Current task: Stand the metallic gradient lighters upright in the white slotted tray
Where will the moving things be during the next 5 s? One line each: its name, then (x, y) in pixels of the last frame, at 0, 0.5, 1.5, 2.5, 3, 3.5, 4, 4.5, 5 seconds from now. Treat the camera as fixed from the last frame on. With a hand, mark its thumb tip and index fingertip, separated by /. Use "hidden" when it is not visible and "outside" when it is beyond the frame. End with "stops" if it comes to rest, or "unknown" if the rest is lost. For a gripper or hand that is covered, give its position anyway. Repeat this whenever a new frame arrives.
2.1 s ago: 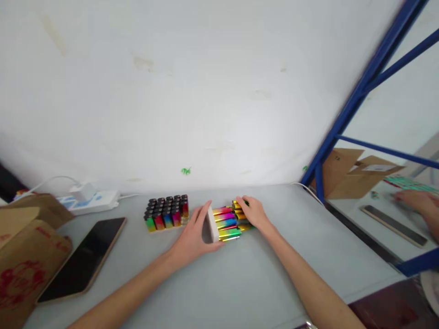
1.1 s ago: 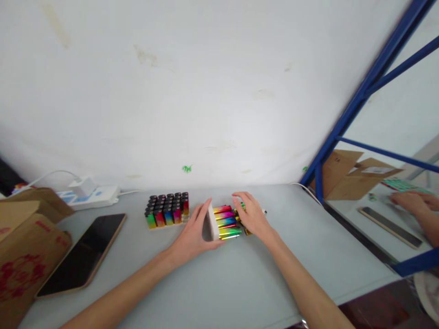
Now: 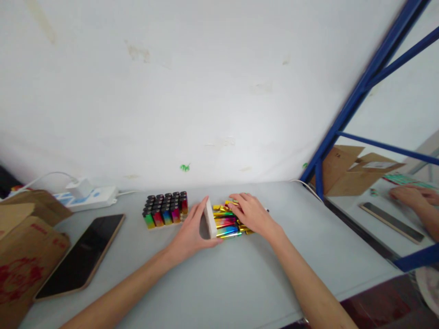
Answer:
white slotted tray: (211, 219) (209, 221) (213, 183) (228, 189) stops
white slotted tray: (166, 225) (166, 225) (166, 225) (166, 225) (166, 225) (176, 231) (194, 217) (204, 217) (201, 216)
bunch of gradient lighters: (228, 220) (228, 222) (237, 228) (239, 228) (247, 224) (247, 224) (247, 224) hidden hidden
bunch of gradient lighters: (165, 208) (165, 208) (165, 208) (165, 208) (165, 208) (174, 212) (204, 209) (215, 218) (213, 221)
left hand: (219, 239)/(208, 196) (216, 242)/(213, 204) (217, 181)/(213, 168) (219, 194)/(219, 185) (144, 242)/(138, 221) (185, 238)/(162, 205) (206, 230)/(191, 187) (212, 232)/(198, 183) (209, 235)/(194, 187)
right hand: (230, 204)/(228, 200) (223, 213)/(221, 215) (221, 205)/(221, 200) (233, 203)/(231, 198) (168, 217)/(173, 195) (161, 202)/(182, 200) (201, 193)/(211, 203) (199, 195)/(202, 196) (206, 198)/(208, 197)

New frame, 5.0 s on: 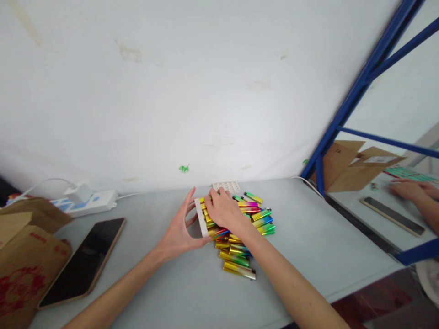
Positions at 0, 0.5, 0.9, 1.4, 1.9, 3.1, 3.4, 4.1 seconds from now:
white slotted tray: (202, 218) (202, 219) (202, 219) (200, 221) (201, 221) (177, 217) (176, 197) (176, 197)
left hand: (211, 236)/(194, 188) (211, 238)/(198, 191) (212, 239)/(200, 193) (209, 242)/(199, 195) (208, 242)/(202, 196) (180, 233)/(181, 197) (176, 217)/(173, 200) (204, 194)/(206, 192)
right hand: (206, 198)/(208, 197) (226, 195)/(228, 200) (227, 198)/(225, 200) (218, 209)/(214, 208) (206, 221)/(204, 216) (196, 237)/(196, 220) (198, 231)/(199, 218) (220, 206)/(220, 199)

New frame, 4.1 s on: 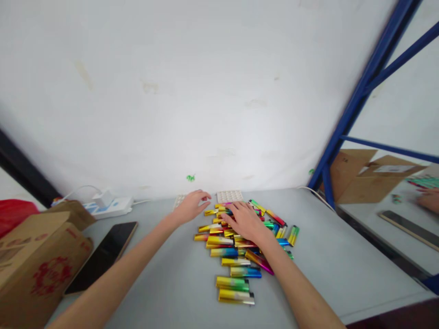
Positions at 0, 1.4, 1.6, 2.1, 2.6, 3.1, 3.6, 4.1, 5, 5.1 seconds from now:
white slotted tray: (230, 196) (192, 211) (181, 241) (175, 260) (191, 247) (202, 238) (202, 238) (202, 238) (194, 242) (193, 243)
green-gold lighter: hidden hidden hidden (248, 208) (251, 199) (238, 205) (227, 212) (218, 213) (184, 226) (183, 226)
left hand: (209, 202)/(210, 201) (178, 228)/(174, 233) (157, 268)/(157, 264) (155, 285)/(155, 283) (175, 260)/(185, 237) (188, 249)/(198, 229) (186, 251)/(188, 223) (184, 255)/(187, 230) (187, 258)/(192, 227) (187, 258)/(191, 228)
right hand: (222, 215)/(223, 207) (248, 212)/(248, 208) (249, 213)/(248, 208) (252, 211)/(250, 207) (249, 197)/(250, 199) (238, 190)/(236, 200) (224, 198)/(230, 219) (217, 201)/(213, 216) (183, 226)/(188, 228) (181, 226)/(189, 227)

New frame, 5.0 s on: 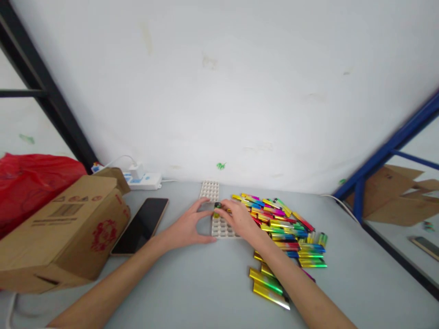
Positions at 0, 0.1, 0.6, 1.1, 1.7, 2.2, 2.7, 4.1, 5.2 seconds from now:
silver-gold lighter: (271, 295) (271, 295) (271, 295) (271, 295) (294, 264) (253, 197) hidden (218, 214) (215, 214)
left hand: (214, 240)/(219, 213) (214, 241)/(218, 213) (212, 238)/(215, 214) (210, 238)/(212, 217) (209, 241)/(213, 219) (211, 240)/(214, 219) (210, 241)/(213, 219) (211, 242)/(215, 219) (210, 239)/(211, 219)
right hand: (213, 210)/(216, 213) (212, 210)/(217, 212) (287, 231)/(283, 233) (283, 310)/(278, 298) (289, 265)/(283, 260) (255, 184)/(255, 188) unknown

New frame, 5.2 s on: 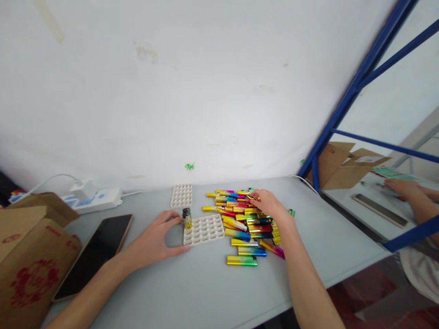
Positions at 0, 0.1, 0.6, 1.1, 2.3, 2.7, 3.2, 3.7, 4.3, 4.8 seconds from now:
white slotted tray: (204, 229) (204, 229) (204, 229) (204, 229) (200, 235) (196, 236) (204, 229) stops
magenta-gold lighter: (248, 195) (248, 195) (245, 184) (205, 213) (192, 223) (188, 224) stops
blue-gold lighter: hidden hidden hidden hidden (224, 194) (224, 194) (227, 193) (235, 184) (224, 207) (220, 211)
right hand: (252, 201)/(250, 198) (251, 201)/(249, 199) (243, 180)/(245, 183) (201, 202)/(204, 213) (191, 218)/(194, 225) (186, 229)/(197, 231) (235, 193)/(234, 192) (236, 175)/(237, 180) (215, 202)/(223, 216) (210, 206)/(219, 219)

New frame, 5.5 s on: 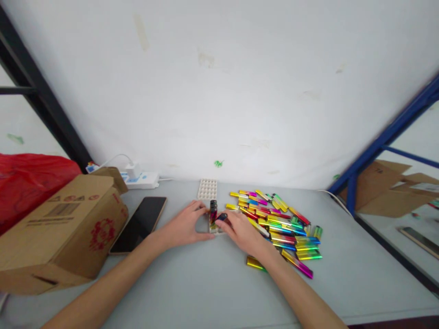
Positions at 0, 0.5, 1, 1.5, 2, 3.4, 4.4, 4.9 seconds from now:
white slotted tray: (217, 226) (224, 224) (228, 224) (228, 222) (229, 223) (218, 223) (225, 227) (225, 227)
green-gold lighter: (279, 202) (279, 202) (276, 195) (272, 188) (251, 211) (213, 222) (206, 224) (206, 224)
metallic gradient lighter: hidden hidden hidden hidden hidden (260, 199) (259, 201) (253, 207)
right hand: (215, 224)/(217, 223) (226, 215)/(231, 216) unknown

